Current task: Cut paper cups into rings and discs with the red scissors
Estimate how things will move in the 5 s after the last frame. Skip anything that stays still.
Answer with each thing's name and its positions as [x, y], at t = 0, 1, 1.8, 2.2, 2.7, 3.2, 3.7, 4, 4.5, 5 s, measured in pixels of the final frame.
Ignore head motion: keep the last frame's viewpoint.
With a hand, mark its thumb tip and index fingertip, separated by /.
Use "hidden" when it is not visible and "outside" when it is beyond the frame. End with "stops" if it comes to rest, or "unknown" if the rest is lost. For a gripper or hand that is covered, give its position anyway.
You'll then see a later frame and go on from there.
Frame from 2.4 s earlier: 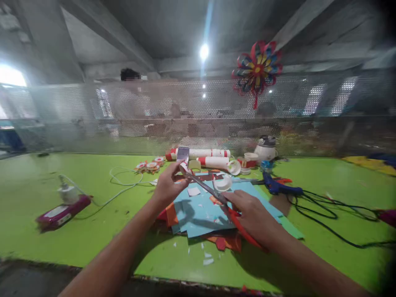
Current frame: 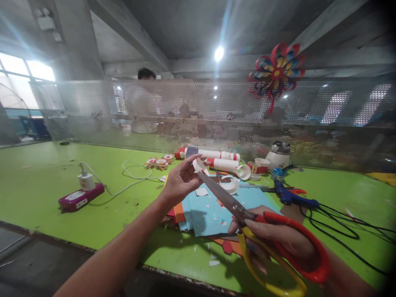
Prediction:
red and yellow scissors: [249, 219] [250, 211] [242, 211] [241, 210] [235, 205] [235, 207] [235, 208] stops
left hand: [205, 180]/[203, 157] [204, 177]/[199, 156] [203, 175]/[198, 154] [200, 174]/[196, 154] [198, 178]/[199, 158] [199, 179]/[202, 160] [201, 179]/[201, 159] [203, 179]/[202, 159] stops
right hand: [248, 223]/[235, 236] [238, 219]/[231, 227] [234, 217]/[224, 214] [236, 211]/[227, 199] [242, 211]/[232, 192] [242, 210]/[231, 193] [244, 212]/[232, 195] stops

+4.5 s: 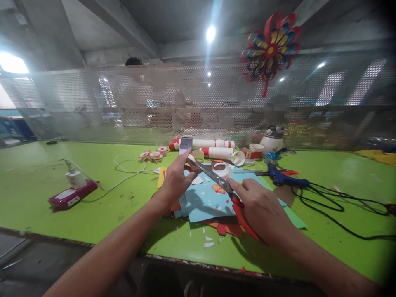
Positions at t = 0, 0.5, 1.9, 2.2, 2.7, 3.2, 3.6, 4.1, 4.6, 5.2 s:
red and yellow scissors: [231, 193] [231, 194] [232, 195] [232, 195] [232, 194] [234, 195] [236, 197] [238, 195] [245, 197] [246, 199]
left hand: [198, 169]/[194, 149] [197, 169]/[193, 150] [197, 170]/[192, 150] [198, 170]/[192, 150] [197, 169]/[192, 149] [196, 171]/[193, 149] [198, 171]/[196, 151] [198, 173]/[200, 154] [196, 175]/[201, 155] [182, 172]/[194, 155]
right hand: [240, 195]/[228, 180] [239, 196]/[228, 182] [238, 199]/[228, 185] [237, 200]/[230, 188] [239, 196]/[228, 182] [239, 197]/[230, 187] [239, 197]/[228, 190] [233, 201]/[229, 204] [237, 208]/[233, 211] [252, 214]/[239, 213]

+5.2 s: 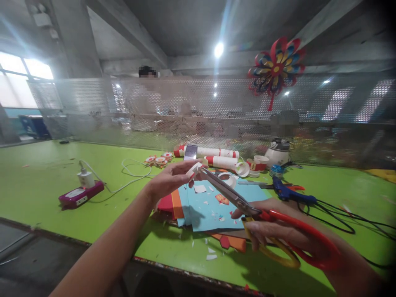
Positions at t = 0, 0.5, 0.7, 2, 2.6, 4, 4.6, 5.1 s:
red and yellow scissors: [251, 212] [252, 215] [253, 215] [252, 214] [252, 216] [245, 199] [241, 200] [239, 200]
red and white paper cup bottom: [196, 170] [196, 174] [197, 174] [196, 175] [195, 177] [193, 171] [218, 199] [213, 194]
left hand: [190, 180]/[201, 164] [190, 181]/[204, 166] [190, 182]/[204, 168] [190, 182]/[205, 170] [190, 185]/[203, 171] [190, 174]/[198, 162] [222, 214]/[224, 189] [217, 212]/[221, 185]
right hand: [257, 228]/[244, 226] [250, 224]/[240, 228] [250, 222]/[243, 232] [243, 220]/[262, 243] [243, 224]/[245, 237] [235, 203]/[231, 196] [227, 204]/[230, 196] [224, 206]/[228, 196]

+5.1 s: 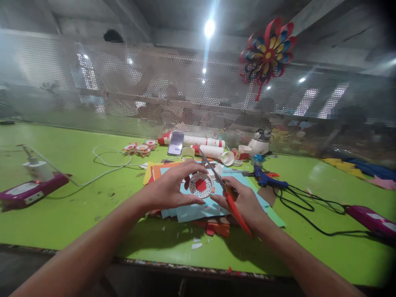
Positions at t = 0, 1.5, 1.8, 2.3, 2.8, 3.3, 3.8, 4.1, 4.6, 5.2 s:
red and yellow scissors: [225, 189] [232, 179] [231, 180] [231, 183] [236, 183] [238, 182] [239, 182] [240, 184] stops
red and white paper cup bottom: [200, 185] [197, 176] [199, 179] [206, 185] [213, 181] [215, 183] [215, 186] stops
left hand: [204, 203]/[209, 175] [206, 186]/[196, 169] [208, 188]/[200, 169] [211, 196]/[206, 176] [208, 185]/[208, 178] [210, 184]/[210, 182] [210, 181]/[209, 184] [210, 183]/[208, 186] [210, 184]/[208, 186] [209, 183]/[209, 182]
right hand: [211, 196]/[215, 185] [222, 182]/[220, 177] [221, 184]/[217, 177] [216, 191]/[216, 176] [222, 186]/[221, 173] [224, 187]/[225, 174] [224, 185]/[226, 174] [224, 187]/[225, 175] [222, 188]/[223, 174] [220, 190]/[222, 174]

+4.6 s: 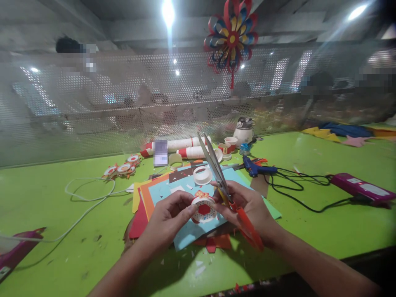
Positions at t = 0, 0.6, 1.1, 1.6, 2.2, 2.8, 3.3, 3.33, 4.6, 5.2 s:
red and yellow scissors: [228, 197] [227, 201] [224, 204] [224, 198] [223, 210] [224, 215] stops
red and white paper cup bottom: [204, 209] [202, 208] [201, 204] [183, 192] [154, 184] [156, 188] stops
left hand: [198, 207]/[197, 207] [197, 205]/[198, 201] [205, 220]/[201, 191] [191, 205]/[187, 180] [156, 198]/[161, 168] [158, 205]/[165, 172] [154, 204]/[164, 173] stops
right hand: [211, 208]/[210, 189] [210, 212]/[209, 191] [206, 211]/[208, 190] [213, 213]/[207, 194] [224, 238]/[212, 216] [224, 245]/[222, 232] [224, 247]/[219, 230] [225, 247]/[218, 228] [222, 247]/[213, 220] [220, 241]/[212, 219]

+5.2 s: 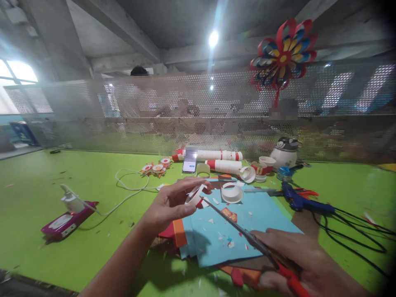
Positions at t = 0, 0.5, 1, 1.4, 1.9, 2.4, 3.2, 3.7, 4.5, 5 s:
red and yellow scissors: [263, 248] [262, 245] [263, 247] [263, 248] [267, 249] [261, 232] [256, 226] stops
left hand: [195, 210]/[204, 183] [196, 208]/[203, 183] [195, 208]/[203, 184] [194, 208]/[204, 186] [192, 206]/[202, 188] [188, 191]/[204, 190] [193, 183]/[209, 197] [194, 183]/[212, 194] [194, 184]/[209, 198] [195, 184]/[209, 197]
right hand: [256, 276]/[245, 245] [254, 275]/[249, 261] unknown

